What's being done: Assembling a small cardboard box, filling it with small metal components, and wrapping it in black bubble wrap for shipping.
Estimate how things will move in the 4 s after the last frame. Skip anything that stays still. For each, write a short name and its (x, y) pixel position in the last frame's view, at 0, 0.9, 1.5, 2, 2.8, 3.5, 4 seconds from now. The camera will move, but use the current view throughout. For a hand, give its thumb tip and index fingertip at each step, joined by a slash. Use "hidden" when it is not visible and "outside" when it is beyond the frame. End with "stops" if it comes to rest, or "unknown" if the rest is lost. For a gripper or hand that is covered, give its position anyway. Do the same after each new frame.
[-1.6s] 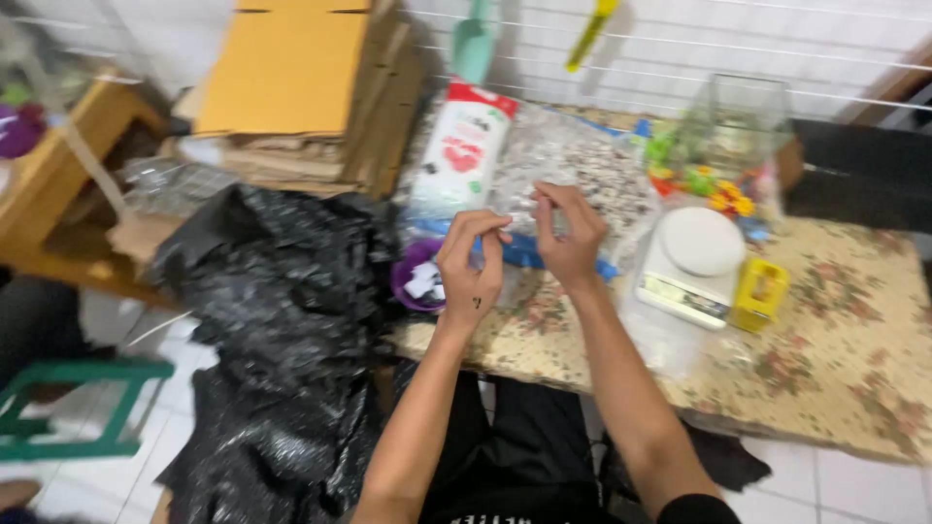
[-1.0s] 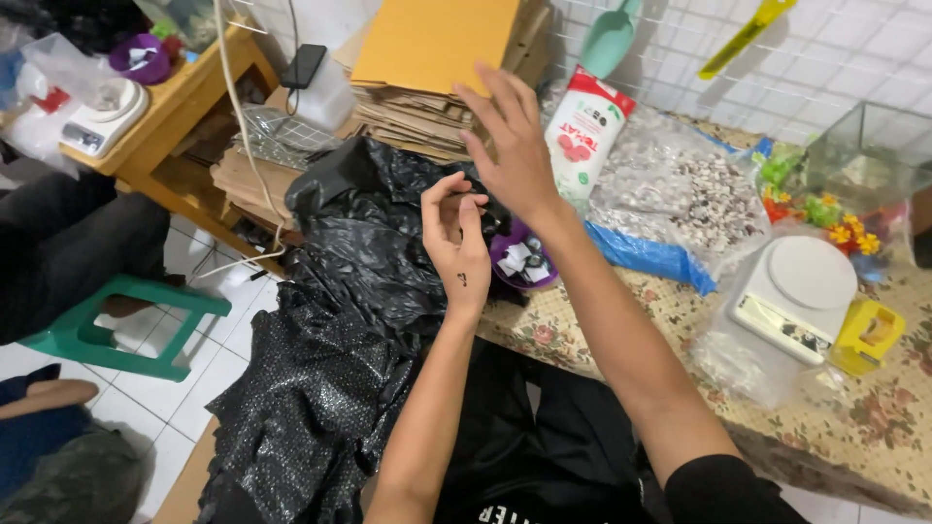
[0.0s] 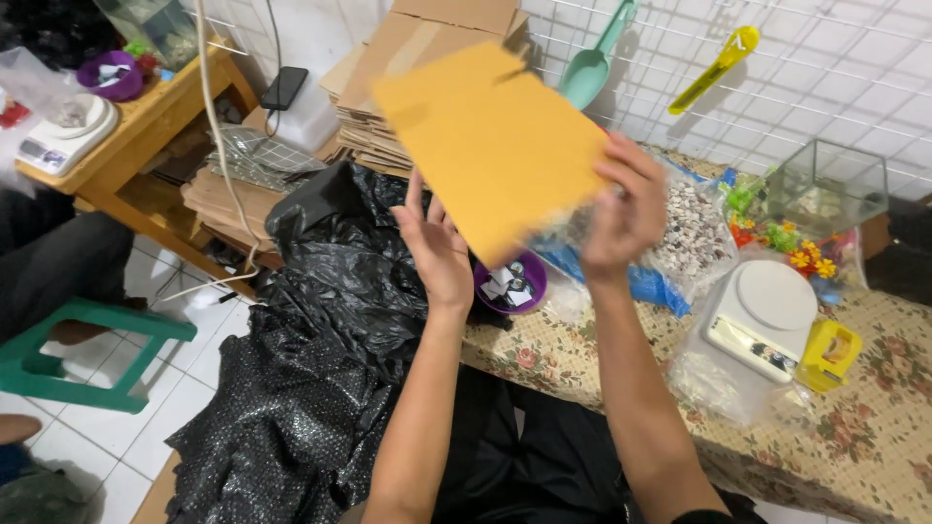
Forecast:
small yellow-brown cardboard box: (492, 146) (733, 187) (730, 185) (696, 201) (698, 211) (700, 221) (712, 241)
left hand: (393, 212)/(416, 171) (598, 151)/(621, 142) (631, 188)/(654, 175) (587, 173)/(599, 165) (676, 250)/(661, 190) (655, 242)/(633, 229) (785, 185)/(777, 170)
right hand: (606, 192)/(596, 165) (862, 235)/(894, 224) (809, 219)/(835, 204) (820, 234)/(803, 204) (817, 241)/(768, 190) (786, 215)/(772, 216) (783, 223)/(764, 221)

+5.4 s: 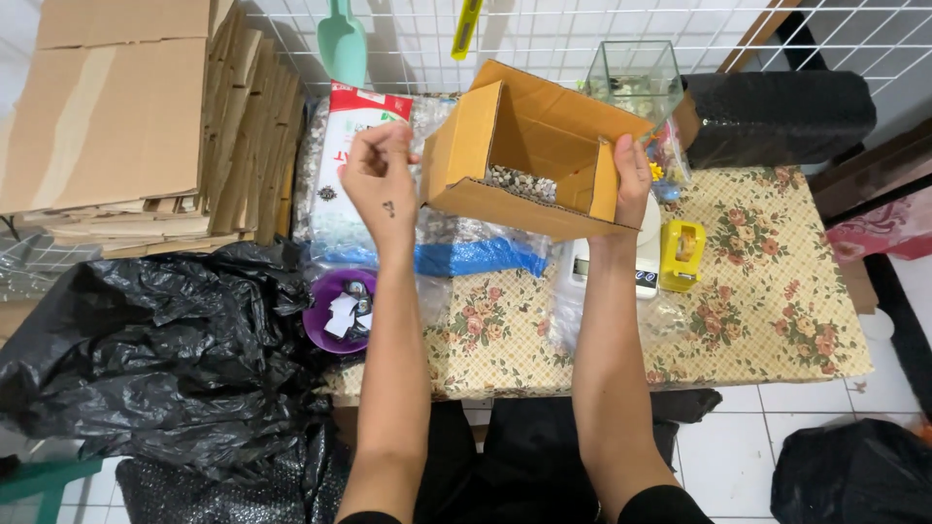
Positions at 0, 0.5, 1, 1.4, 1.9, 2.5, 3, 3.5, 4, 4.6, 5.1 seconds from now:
small yellow-brown cardboard box: (532, 153) (539, 149) (535, 161) (529, 170) (518, 176) (515, 193) (505, 196) (483, 173) (463, 161) (464, 156) (482, 127)
left hand: (402, 125)/(404, 123) (389, 156)/(406, 167) (380, 165)/(368, 140) (414, 153)/(392, 133) (416, 177)/(364, 121) (431, 197)/(461, 204) (435, 198)/(446, 185) (403, 185)/(405, 158) (444, 190)/(379, 175) (486, 194)/(437, 160) (509, 205)/(506, 190)
right hand: (622, 132)/(611, 133) (635, 133)/(622, 116) (623, 132)/(613, 150) (614, 143)/(610, 171) (603, 148)/(602, 177) (581, 174)/(575, 151) (602, 165)/(581, 130) (569, 188)/(574, 113) (572, 205)/(535, 163) (525, 202)/(526, 134) (529, 195)/(547, 109)

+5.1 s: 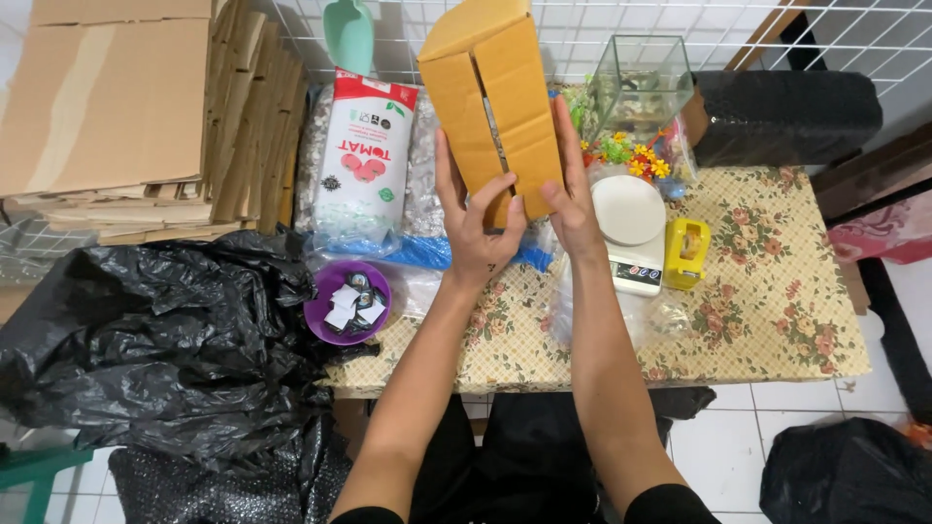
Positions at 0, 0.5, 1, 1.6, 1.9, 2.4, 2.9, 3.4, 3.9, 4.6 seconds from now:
small yellow-brown cardboard box: (492, 114) (515, 110) (511, 101) (536, 101) (521, 89) (542, 94) (549, 99) (549, 105) (525, 93) (525, 102)
left hand: (517, 194)/(515, 177) (512, 194)/(519, 176) (502, 194)/(520, 175) (549, 194)/(554, 178) (557, 180)/(554, 158) (562, 188)/(543, 181) (554, 210)/(538, 207) (553, 215)/(549, 213) (526, 186)/(506, 143) (516, 187)/(513, 143)
right hand: (539, 183)/(557, 97) (539, 200)/(569, 104) (524, 217)/(557, 113) (541, 173)/(562, 119) (558, 156)/(559, 106) (591, 152)/(610, 102) (593, 150)/(605, 106) (542, 160)/(622, 96) (534, 190)/(571, 102) (525, 172)/(583, 117)

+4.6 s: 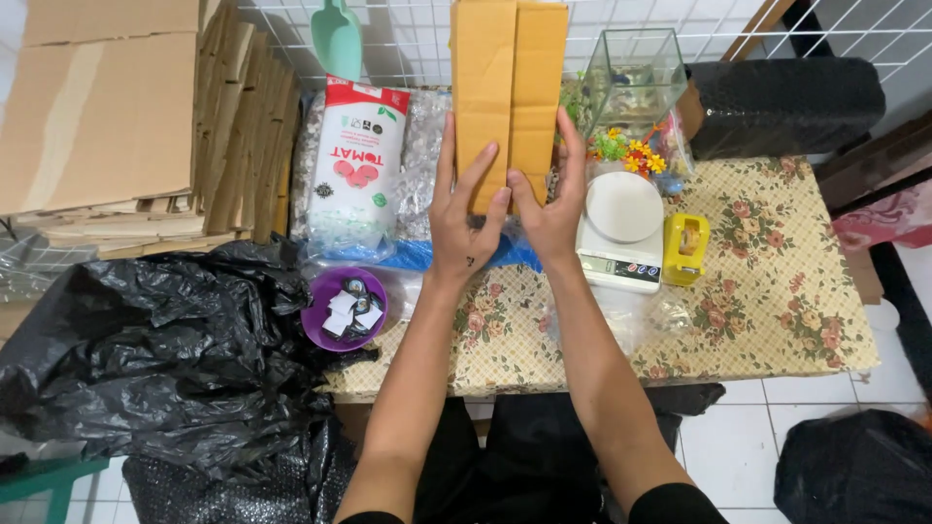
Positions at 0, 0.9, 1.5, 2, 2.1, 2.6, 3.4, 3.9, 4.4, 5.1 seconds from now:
small yellow-brown cardboard box: (507, 102) (469, 197) (456, 195) (469, 199) (469, 205) (467, 203) (482, 200) (491, 203) (480, 199) (476, 200)
left hand: (501, 188)/(494, 144) (482, 211)/(439, 159) (438, 195)/(414, 105) (441, 184)/(427, 93) (438, 188)/(428, 101) (422, 185)/(439, 122) (444, 180)/(468, 138) (471, 184)/(484, 144) (457, 168)/(425, 126) (456, 161)/(413, 103)
right hand: (510, 172)/(566, 114) (474, 260)/(498, 185) (456, 194)/(438, 136) (449, 153)/(442, 112) (452, 149)/(445, 116) (457, 120)/(461, 110) (480, 117)/(477, 87) (490, 130)/(483, 103) (546, 153)/(567, 119) (516, 202)/(527, 149)

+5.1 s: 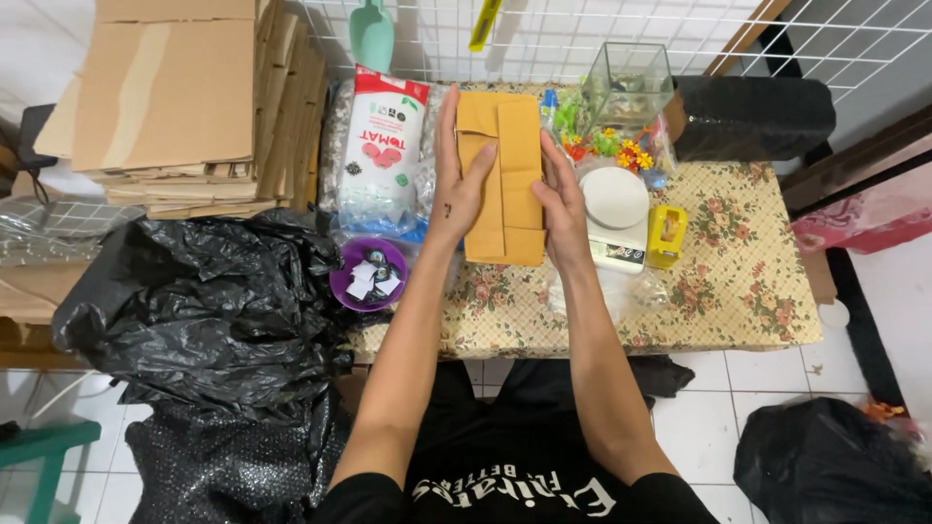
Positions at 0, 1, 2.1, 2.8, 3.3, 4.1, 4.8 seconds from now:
small yellow-brown cardboard box: (501, 178) (484, 135) (524, 106) (533, 173) (515, 170) (513, 189) (497, 178)
left hand: (489, 142)/(454, 91) (432, 133)/(379, 133) (445, 168)/(426, 121) (471, 193)/(442, 134) (443, 165)/(435, 143) (494, 188)/(502, 188) (507, 206)/(512, 116)
right hand: (534, 181)/(544, 137) (543, 181)/(571, 157) (574, 168)/(618, 130) (586, 197)/(623, 151) (560, 181)/(585, 140) (588, 190)/(584, 151) (516, 169)/(515, 122)

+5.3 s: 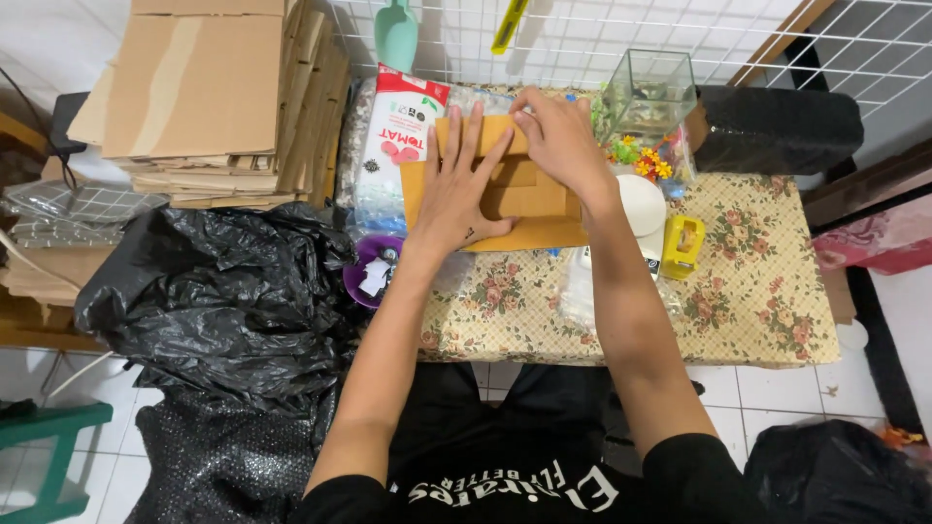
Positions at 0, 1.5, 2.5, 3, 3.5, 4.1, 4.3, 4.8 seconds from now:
small yellow-brown cardboard box: (502, 183) (534, 157) (580, 142) stops
crumpled piece of black plastic wrap: (125, 265) (125, 265) (125, 265) (125, 265) (125, 265) (205, 235) (261, 252) (429, 260)
left hand: (516, 221)/(510, 127) (458, 164)/(474, 136) (464, 211)/(474, 198) (233, 305)/(246, 286) (196, 320)/(147, 305) (156, 334)/(112, 320) (190, 297)/(167, 277) (393, 234)/(401, 210)
right hand: (519, 112)/(514, 120) (563, 200)/(582, 190) (510, 199)/(501, 193) (319, 277)/(299, 272) (249, 308)/(220, 288) (298, 232)/(292, 222) (328, 205)/(325, 200) (452, 196)/(437, 200)

